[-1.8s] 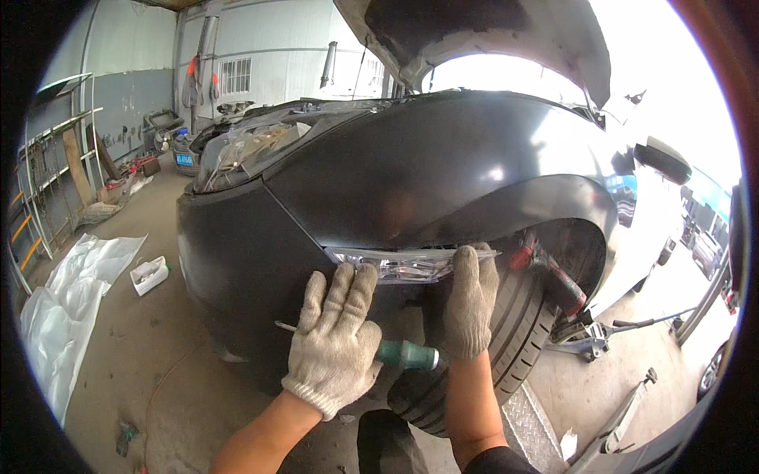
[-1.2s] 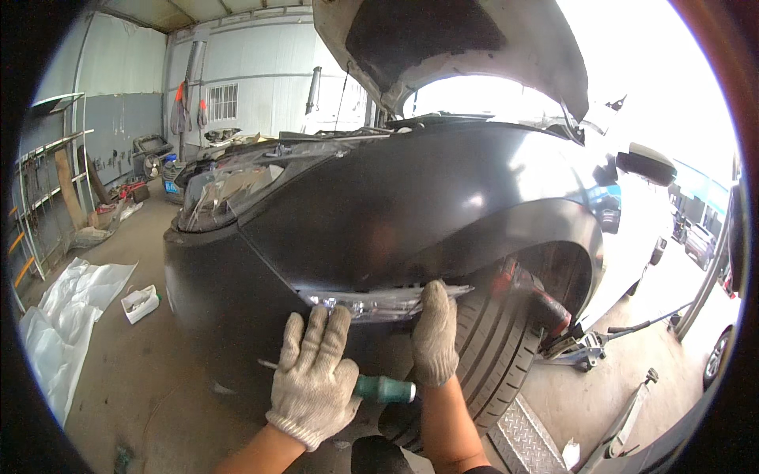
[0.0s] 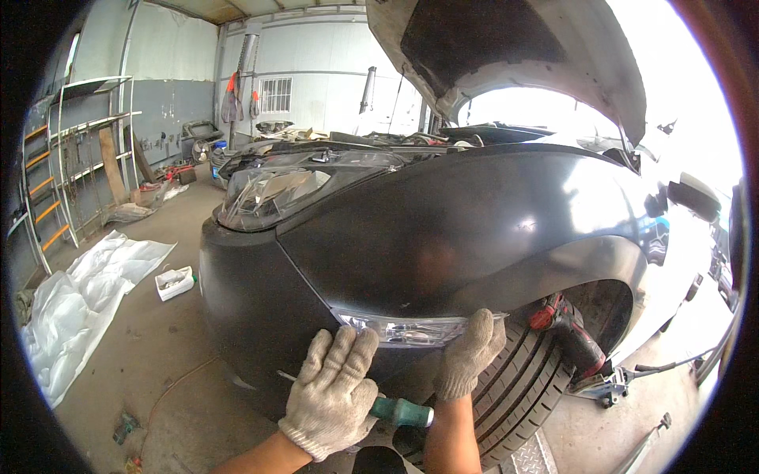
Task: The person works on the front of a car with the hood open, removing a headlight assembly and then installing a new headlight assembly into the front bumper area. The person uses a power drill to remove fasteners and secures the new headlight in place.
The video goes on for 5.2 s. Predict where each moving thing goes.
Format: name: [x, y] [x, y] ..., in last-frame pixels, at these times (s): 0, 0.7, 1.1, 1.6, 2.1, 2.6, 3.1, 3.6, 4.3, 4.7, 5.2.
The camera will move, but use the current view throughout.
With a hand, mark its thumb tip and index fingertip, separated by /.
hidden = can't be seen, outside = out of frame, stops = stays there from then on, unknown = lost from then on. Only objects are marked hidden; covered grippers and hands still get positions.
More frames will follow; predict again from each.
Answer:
clear side marker lamp: [413, 331] [418, 329] [424, 336] [420, 335] [420, 330] [416, 330] [416, 324] [415, 317] [407, 317] [398, 315] [401, 313]
green-handled screwdriver: [371, 405] [376, 401] [375, 405] [368, 410] [375, 407] [373, 406] [372, 399] [367, 401] [367, 400] [368, 440] [369, 406]
left hand: [370, 409]/[362, 398] [372, 409]/[366, 395] [374, 411]/[365, 398] [371, 411]/[363, 399] [374, 417]/[363, 400] [369, 416]/[361, 399] [369, 411]/[359, 393] [366, 406]/[355, 394] [369, 400]/[355, 392] [377, 428]/[363, 422] [377, 402]/[368, 395]
right hand: [483, 308]/[468, 324] [487, 314]/[476, 322] [497, 329]/[483, 322] [492, 319]/[480, 323] [490, 312]/[476, 325] [490, 313]/[473, 324] [460, 309]/[440, 311] [435, 319]/[430, 304] [416, 327]/[411, 308] [383, 345]/[391, 317] [405, 339]/[405, 311]

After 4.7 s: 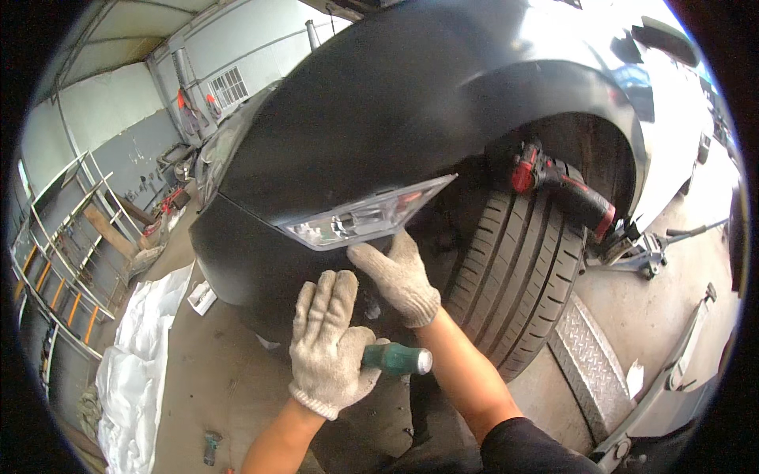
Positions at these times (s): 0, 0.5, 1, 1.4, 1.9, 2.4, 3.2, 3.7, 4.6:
clear side marker lamp: [359, 218] [356, 214] [343, 197] [326, 195] [334, 203] [353, 210] [366, 216] stops
green-handled screwdriver: [370, 355] [360, 319] [332, 308] [314, 311] [328, 316] [336, 322] hidden hidden hidden
left hand: [376, 340]/[360, 338] [368, 313]/[354, 307] [342, 298]/[334, 289] [330, 305]/[322, 293] [335, 304]/[331, 291] [341, 316]/[337, 304] [326, 469]/[323, 472] [296, 429]/[292, 429] [354, 259]/[351, 235]
right hand: [351, 251]/[358, 223] [363, 236]/[366, 213] [332, 222]/[346, 209] [329, 228]/[342, 206] [348, 231]/[354, 223] [354, 224]/[358, 213] [379, 220]/[379, 209] [388, 217]/[385, 199] [391, 180]/[389, 195]

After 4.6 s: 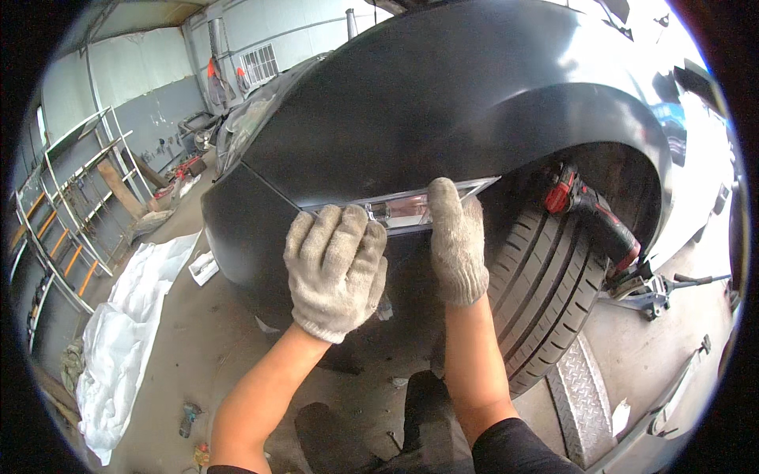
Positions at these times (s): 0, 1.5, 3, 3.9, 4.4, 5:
clear side marker lamp: [397, 210] [390, 183] [396, 211] [401, 210] stops
left hand: [375, 256]/[377, 231] [390, 155]/[388, 90] [378, 255]/[440, 239] [453, 288]/[446, 269] [443, 238]/[426, 239] [367, 272]/[360, 271]
right hand: [427, 179]/[420, 194] [386, 225]/[383, 202] [436, 210]/[430, 218] [442, 211]/[430, 206] [438, 192]/[443, 189] [481, 156]/[474, 189]

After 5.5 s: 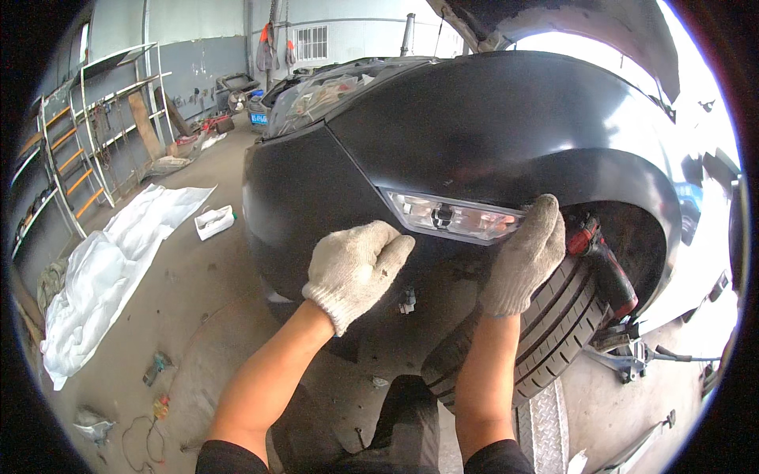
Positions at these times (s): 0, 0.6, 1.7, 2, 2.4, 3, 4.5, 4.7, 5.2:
clear side marker lamp: [457, 219] [458, 222] [516, 244] [535, 240] [509, 253] [455, 217] [442, 261] [400, 292] [379, 360]
left hand: [408, 244]/[392, 244] [412, 242]/[394, 248] [410, 251]/[393, 255] [415, 267]/[395, 264] [412, 267]/[396, 258] [401, 221]/[386, 224] [335, 222]/[371, 203] [353, 296]/[356, 275] [337, 371]/[331, 352]
right hand: [550, 200]/[525, 215] [541, 214]/[519, 216] [594, 251]/[564, 237] [606, 251]/[577, 237] [589, 252]/[556, 242] [536, 200]/[510, 212] [572, 241]/[525, 237] [528, 273]/[487, 252] [423, 251]/[426, 228]

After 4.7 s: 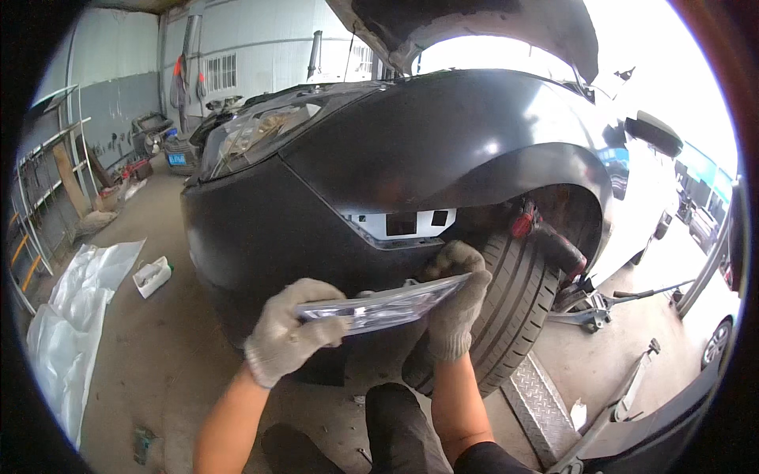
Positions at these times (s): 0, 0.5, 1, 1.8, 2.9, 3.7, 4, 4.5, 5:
clear side marker lamp: [382, 308] [374, 376] hidden hidden hidden hidden hidden hidden hidden
left hand: [344, 323]/[337, 303] [341, 398]/[327, 381] [320, 436]/[309, 429] [396, 293]/[408, 253] [377, 274]/[364, 239] [371, 272]/[360, 242] [371, 275]/[358, 241] [366, 278]/[359, 237] [389, 275]/[370, 246]
right hand: [490, 262]/[446, 253] [391, 265]/[384, 243] [387, 269]/[384, 252] [392, 270]/[385, 245] [354, 279]/[351, 259] [356, 275]/[348, 266] [349, 274]/[351, 264] [351, 278]/[349, 267] [345, 283]/[351, 268]

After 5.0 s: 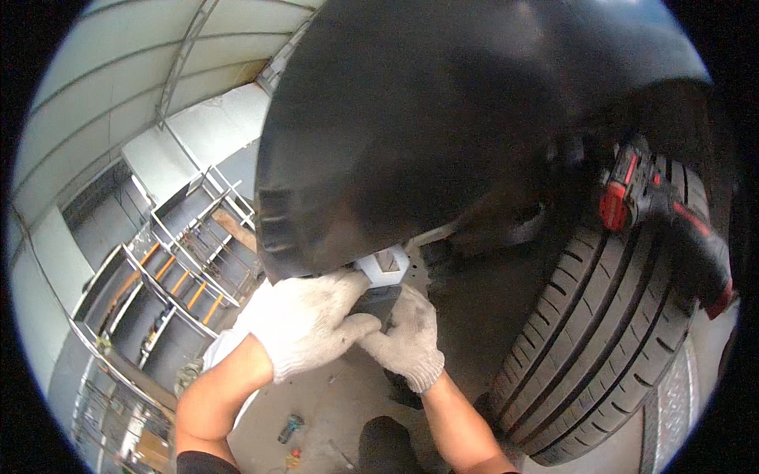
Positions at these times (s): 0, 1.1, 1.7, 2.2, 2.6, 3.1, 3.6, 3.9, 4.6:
left hand: [372, 326]/[357, 292] [396, 361]/[401, 365] [399, 345]/[406, 356] [396, 375]/[401, 370] [389, 333]/[399, 349] [388, 331]/[384, 355] [379, 335]/[379, 350] [388, 337]/[385, 351] [370, 333]/[351, 303]
right hand: [352, 327]/[374, 306] [377, 319]/[396, 291] [378, 314]/[394, 294] [378, 311]/[406, 278] [376, 312]/[390, 288] [376, 313]/[395, 291] [418, 312]/[418, 290] [462, 328]/[439, 269] [382, 320]/[407, 289]

